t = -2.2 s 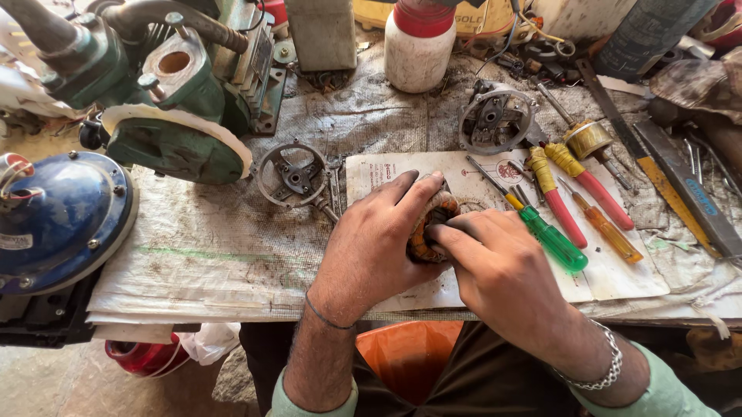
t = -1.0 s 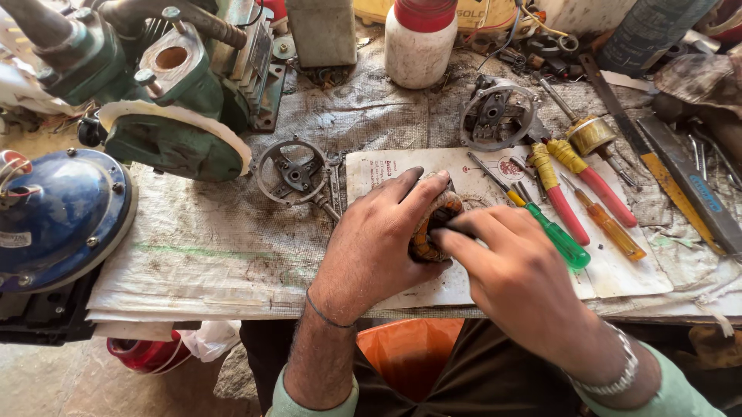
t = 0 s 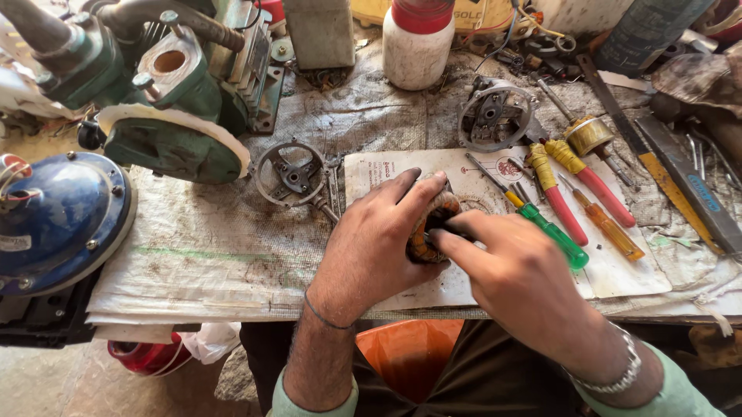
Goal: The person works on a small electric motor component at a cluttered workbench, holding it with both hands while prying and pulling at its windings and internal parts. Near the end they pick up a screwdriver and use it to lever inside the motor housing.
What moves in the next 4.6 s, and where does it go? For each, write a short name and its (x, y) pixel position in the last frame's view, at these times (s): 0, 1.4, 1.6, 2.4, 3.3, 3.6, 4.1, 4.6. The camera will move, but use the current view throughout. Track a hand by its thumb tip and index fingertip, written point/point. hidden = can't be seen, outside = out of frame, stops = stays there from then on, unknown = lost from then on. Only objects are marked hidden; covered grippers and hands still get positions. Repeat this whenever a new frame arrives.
dark grey sandpaper piece: (444, 225) (451, 226) (448, 220) (485, 214) (476, 220) (473, 223) (478, 218) (483, 224)
right hand: (472, 256)/(442, 234) (467, 266)/(452, 243) (459, 257)/(446, 232) (486, 244)/(478, 221) (484, 244)/(485, 194) (474, 254)/(483, 201) (467, 240)/(490, 203) (468, 240)/(502, 219)

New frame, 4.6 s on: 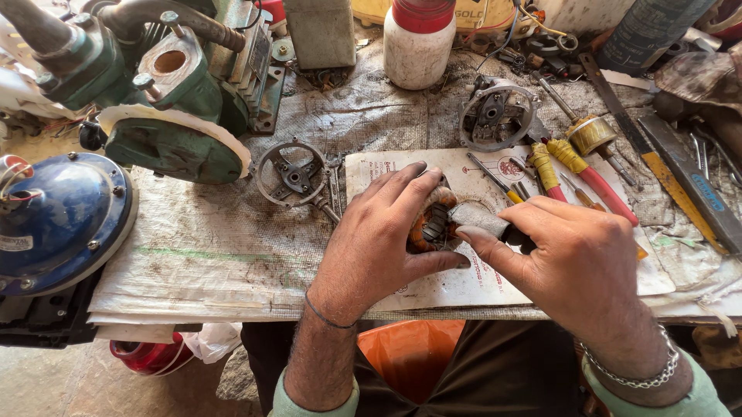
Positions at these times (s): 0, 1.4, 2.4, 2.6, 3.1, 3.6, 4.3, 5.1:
dark grey sandpaper piece: (485, 224) (480, 235) (477, 233) (473, 225) (474, 222) (460, 226) (470, 212) (468, 222)
left hand: (456, 265)/(435, 169) (443, 247)/(466, 213) (425, 243)/(459, 208) (446, 245)/(457, 180) (442, 266)/(428, 138) (443, 263)/(435, 143) (452, 248)/(463, 183) (439, 243)/(443, 213)
right hand: (469, 240)/(503, 219) (468, 252)/(486, 237) (494, 263)/(457, 229) (499, 250)/(468, 218) (492, 246)/(486, 201) (473, 246)/(460, 206) (472, 244)/(471, 219) (474, 242)/(469, 191)

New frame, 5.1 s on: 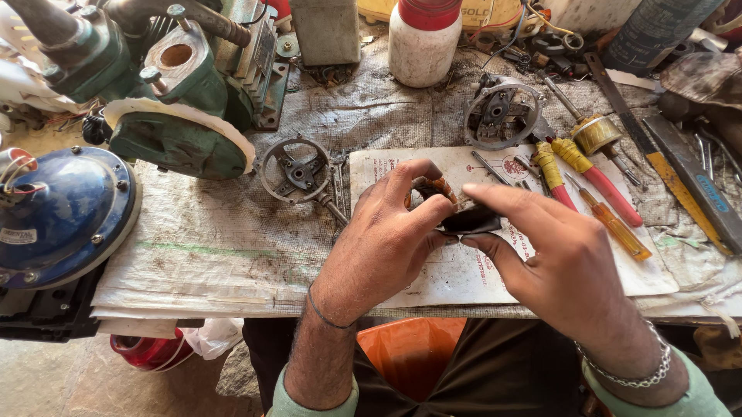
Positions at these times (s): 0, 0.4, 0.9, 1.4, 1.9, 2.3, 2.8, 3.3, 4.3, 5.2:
copper-wound motor stator: (430, 207) (431, 207) (435, 214) (442, 220) (446, 225) stops
dark grey sandpaper piece: (471, 220) (463, 226) (455, 222) (450, 212) (453, 219) stops
left hand: (441, 241)/(446, 211) (448, 247)/(451, 210) (455, 266)/(440, 151) (456, 274)/(455, 158) (449, 278)/(454, 167) (447, 273)/(451, 170) (446, 271)/(455, 172) (447, 274)/(453, 174) (444, 274)/(451, 174) (442, 264)/(451, 173)
right hand: (477, 240)/(472, 190) (482, 237)/(474, 211) (481, 234)/(465, 210) (472, 248)/(450, 223) (476, 260)/(449, 231) (475, 257)/(452, 235) (475, 258)/(461, 249) (468, 254)/(454, 233) (477, 259)/(450, 232) (474, 261)/(455, 247)

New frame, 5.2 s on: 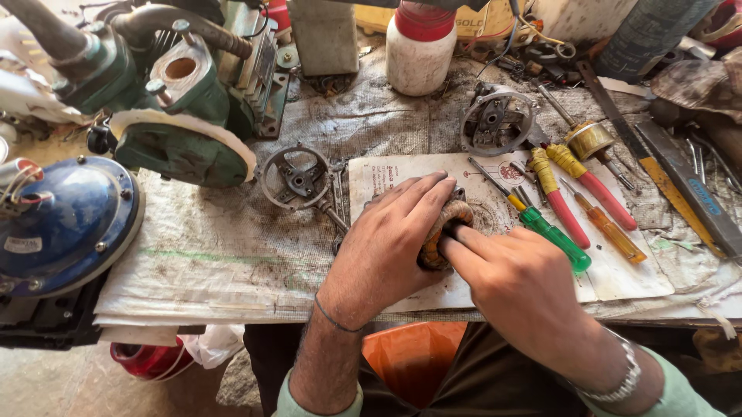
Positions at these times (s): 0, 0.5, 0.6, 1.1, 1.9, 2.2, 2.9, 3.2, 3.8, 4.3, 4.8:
dark grey sandpaper piece: (452, 227) hidden hidden hidden (441, 239) (440, 249) (435, 250) (440, 241) hidden hidden hidden
left hand: (441, 269)/(448, 179) (442, 278)/(453, 179) (441, 280)/(453, 173) (436, 276)/(455, 186) (437, 278)/(447, 188) (438, 274)/(441, 190) (438, 281)/(437, 202) (453, 272)/(434, 190) (447, 268)/(443, 189) (454, 283)/(436, 204) (449, 278)/(471, 196)
right hand: (473, 266)/(454, 252) (477, 261)/(460, 253) (476, 261)/(459, 248) (454, 267)/(447, 254) (455, 265)/(440, 249) (448, 263)/(437, 245) (454, 270)/(442, 248) (458, 262)/(442, 237) (469, 264)/(454, 243) (481, 267)/(459, 248) (473, 260)/(462, 251)

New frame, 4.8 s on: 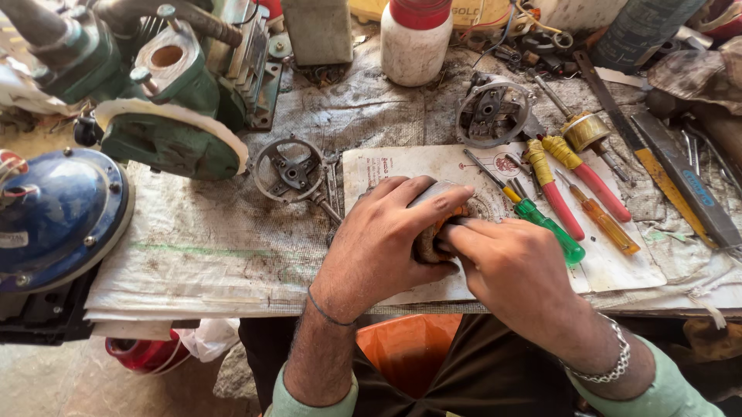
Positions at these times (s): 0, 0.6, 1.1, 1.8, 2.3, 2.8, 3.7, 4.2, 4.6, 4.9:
copper-wound motor stator: (439, 231) (438, 232) (440, 230) (436, 233) (435, 234) (435, 238) (445, 238) (455, 231) stops
dark grey sandpaper piece: hidden (448, 231) (446, 228) (440, 236) (439, 241) (436, 246) (463, 240) (469, 239) (462, 237) (463, 236)
left hand: (444, 271)/(466, 188) (445, 265)/(456, 191) (449, 271)/(452, 189) (441, 281)/(443, 193) (443, 279)/(445, 193) (436, 282)/(449, 189) (439, 273)/(455, 172) (435, 273)/(460, 169) stops
right hand: (469, 252)/(457, 243) (474, 261)/(454, 241) (460, 252)/(450, 238) (447, 248)/(440, 229) (447, 245)/(441, 227) (452, 254)/(443, 240) (486, 273)/(473, 230) (476, 269)/(473, 230) (487, 254)/(475, 246) (485, 265)/(465, 251)

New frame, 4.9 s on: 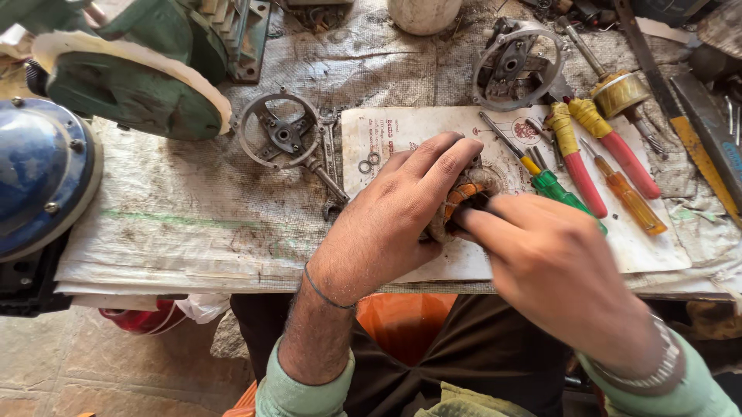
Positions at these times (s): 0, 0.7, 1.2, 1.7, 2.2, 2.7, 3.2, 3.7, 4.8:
right hand: (491, 239)/(471, 224) (496, 239)/(466, 220) (481, 235)/(465, 227) (471, 231)/(460, 215) (477, 237)/(460, 217) (484, 243)/(457, 217) (492, 239)/(466, 218) (485, 236)/(477, 230) (490, 238)/(477, 224)

